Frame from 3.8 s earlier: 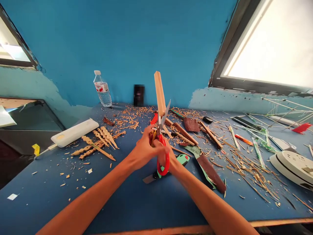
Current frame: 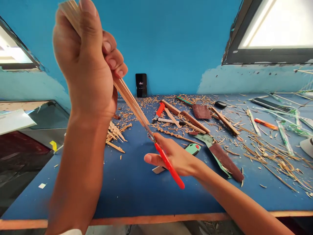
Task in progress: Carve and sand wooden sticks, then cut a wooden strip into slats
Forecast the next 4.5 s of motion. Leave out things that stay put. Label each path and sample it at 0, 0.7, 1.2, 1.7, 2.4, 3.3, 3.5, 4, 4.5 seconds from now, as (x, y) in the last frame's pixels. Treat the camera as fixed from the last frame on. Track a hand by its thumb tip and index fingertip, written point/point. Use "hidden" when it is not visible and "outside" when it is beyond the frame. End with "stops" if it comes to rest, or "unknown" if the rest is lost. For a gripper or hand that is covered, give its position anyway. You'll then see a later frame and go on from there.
red and yellow handled scissors: (156, 145) (157, 141) (157, 130) (159, 125) (163, 146) (170, 156) (170, 156) (167, 129) (149, 126)
wide pale wooden strip: (112, 75) (135, 75) (146, 75) (163, 76) (81, 69) (122, 72) (125, 73) (139, 49) (135, 81)
left hand: outside/(95, 36) outside/(128, 18) (162, 132)/(161, 123) (165, 126)/(163, 120) unknown
right hand: (143, 160)/(151, 149) (146, 153)/(147, 143) (141, 136)/(143, 130) (142, 132)/(144, 126) (154, 156)/(161, 146) (166, 183)/(168, 174) (168, 179)/(172, 179) (157, 144)/(161, 143) (135, 129)/(137, 128)

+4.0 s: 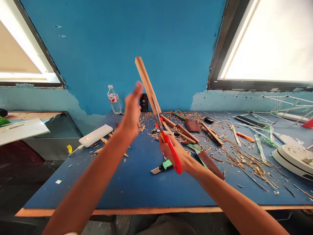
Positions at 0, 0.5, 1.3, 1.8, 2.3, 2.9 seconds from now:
red and yellow handled scissors: (164, 135) (151, 134) (156, 132) (148, 193) (198, 145) (166, 143)
wide pale wooden strip: (148, 87) (142, 101) (145, 99) (131, 132) (137, 135) (144, 138)
left hand: (142, 88)/(143, 93) (154, 129)/(157, 131) (138, 118)/(143, 119) (130, 85)/(129, 91) unknown
right hand: (157, 145)/(159, 145) (140, 137)/(141, 136) (147, 135)/(145, 144) (167, 208)/(146, 218) (190, 156)/(189, 160) (170, 143)/(163, 136)

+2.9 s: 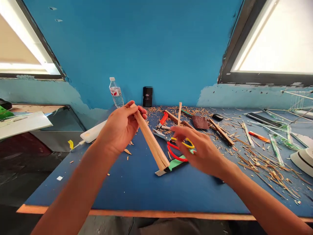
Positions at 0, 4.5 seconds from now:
right hand: (178, 143)/(169, 134) (187, 153)/(187, 147)

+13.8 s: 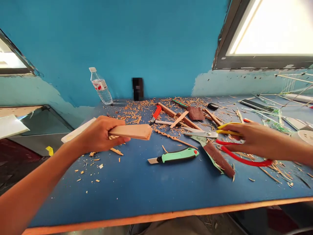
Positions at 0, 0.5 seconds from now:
wide pale wooden strip: (125, 131) (142, 163)
left hand: (128, 137)/(118, 137) (145, 161)/(142, 148)

